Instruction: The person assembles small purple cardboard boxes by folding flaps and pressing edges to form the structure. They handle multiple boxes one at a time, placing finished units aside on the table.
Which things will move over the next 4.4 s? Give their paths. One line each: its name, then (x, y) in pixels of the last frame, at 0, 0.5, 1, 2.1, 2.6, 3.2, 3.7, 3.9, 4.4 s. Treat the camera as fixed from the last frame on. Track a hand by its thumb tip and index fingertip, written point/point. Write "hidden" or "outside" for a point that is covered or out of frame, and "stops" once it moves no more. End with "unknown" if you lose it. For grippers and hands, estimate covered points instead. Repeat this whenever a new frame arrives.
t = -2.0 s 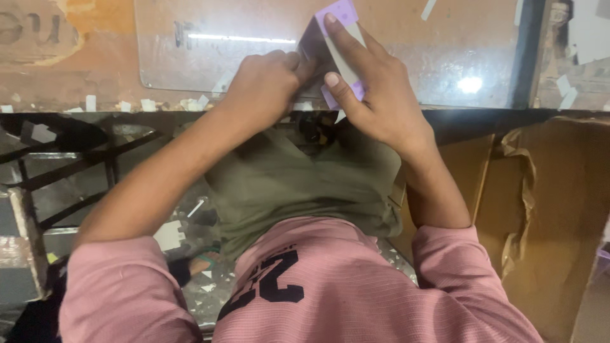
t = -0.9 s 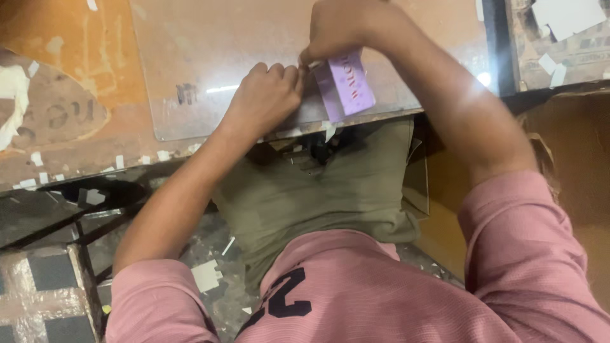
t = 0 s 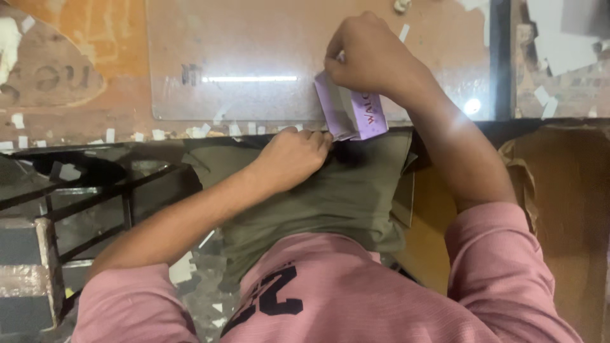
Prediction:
small purple cardboard box: (351, 105) (323, 58) (347, 59) (359, 108) (340, 114) (344, 133) (349, 128) (352, 129) (343, 128)
flat tape-wrapped creasing stick: (337, 137) (327, 116) (312, 85) (334, 164) (318, 163) (310, 170) (322, 151) (326, 156) (318, 152)
left hand: (314, 151)/(322, 135) (298, 109)/(300, 100) (309, 103)/(309, 83) (348, 152)/(321, 109) (330, 149)/(318, 118) (327, 159)/(312, 117) (306, 140)/(330, 106) (308, 148)/(332, 109) (302, 145)/(322, 115)
right hand: (334, 57)/(332, 53) (388, 8)/outside (381, 61)/(387, 15) (394, 79)/(392, 65) (369, 94)/(368, 81) (377, 115)/(378, 95) (381, 130)/(371, 99) (374, 130)/(367, 97) (354, 129)/(358, 102)

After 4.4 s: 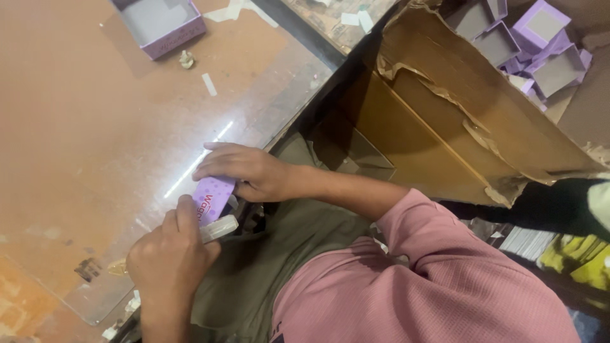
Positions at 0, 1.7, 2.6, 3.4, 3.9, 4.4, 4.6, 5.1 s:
small purple cardboard box: (160, 22) (187, 29) (161, 169) (137, 155) (147, 162) (146, 165) (127, 170) (133, 136)
flat tape-wrapped creasing stick: (216, 230) (171, 261) (144, 165) (155, 131) (179, 138) (202, 145) (198, 142) (135, 128)
left hand: (201, 235)/(187, 205) (185, 265)/(173, 249) (148, 199)/(132, 176) (171, 159)/(152, 137) (217, 164)/(213, 154) (201, 173)/(186, 149) (211, 170)/(199, 152) (150, 161)/(124, 135)
right hand: (226, 186)/(199, 175) outside (153, 147)/(99, 119) (150, 146)/(101, 122) (155, 122)/(125, 101) (211, 142)/(192, 112) (150, 138)/(104, 116) (190, 113)/(150, 103)

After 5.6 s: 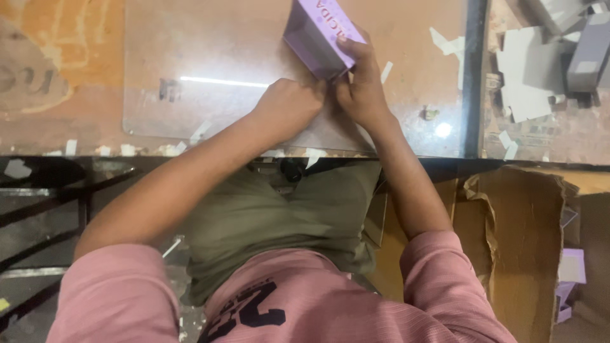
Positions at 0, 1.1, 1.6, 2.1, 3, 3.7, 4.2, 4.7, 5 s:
small purple cardboard box: (322, 36) (325, 42) (333, 46) (327, 37) outside (307, 58) (289, 83) (288, 91) (293, 89)
flat tape-wrapped creasing stick: hidden hidden hidden (326, 80) (254, 82) (315, 66) (300, 43) (329, 114) (317, 108)
left hand: (303, 98)/(310, 82) (315, 102)/(315, 100) (285, 74)/(287, 51) (304, 95)/(310, 77) (251, 101)/(249, 86) (282, 98)/(312, 58) (261, 68)/(293, 46) (290, 132)/(330, 95) (286, 138)/(316, 93)
right hand: (343, 74)/(342, 44) (333, 74)/(340, 33) (368, 65)/(360, 32) (362, 61)/(352, 24) (307, 55)/(328, 18) (321, 95)/(309, 81) (309, 131)/(297, 112) (311, 128)/(300, 126) (315, 127)/(301, 119)

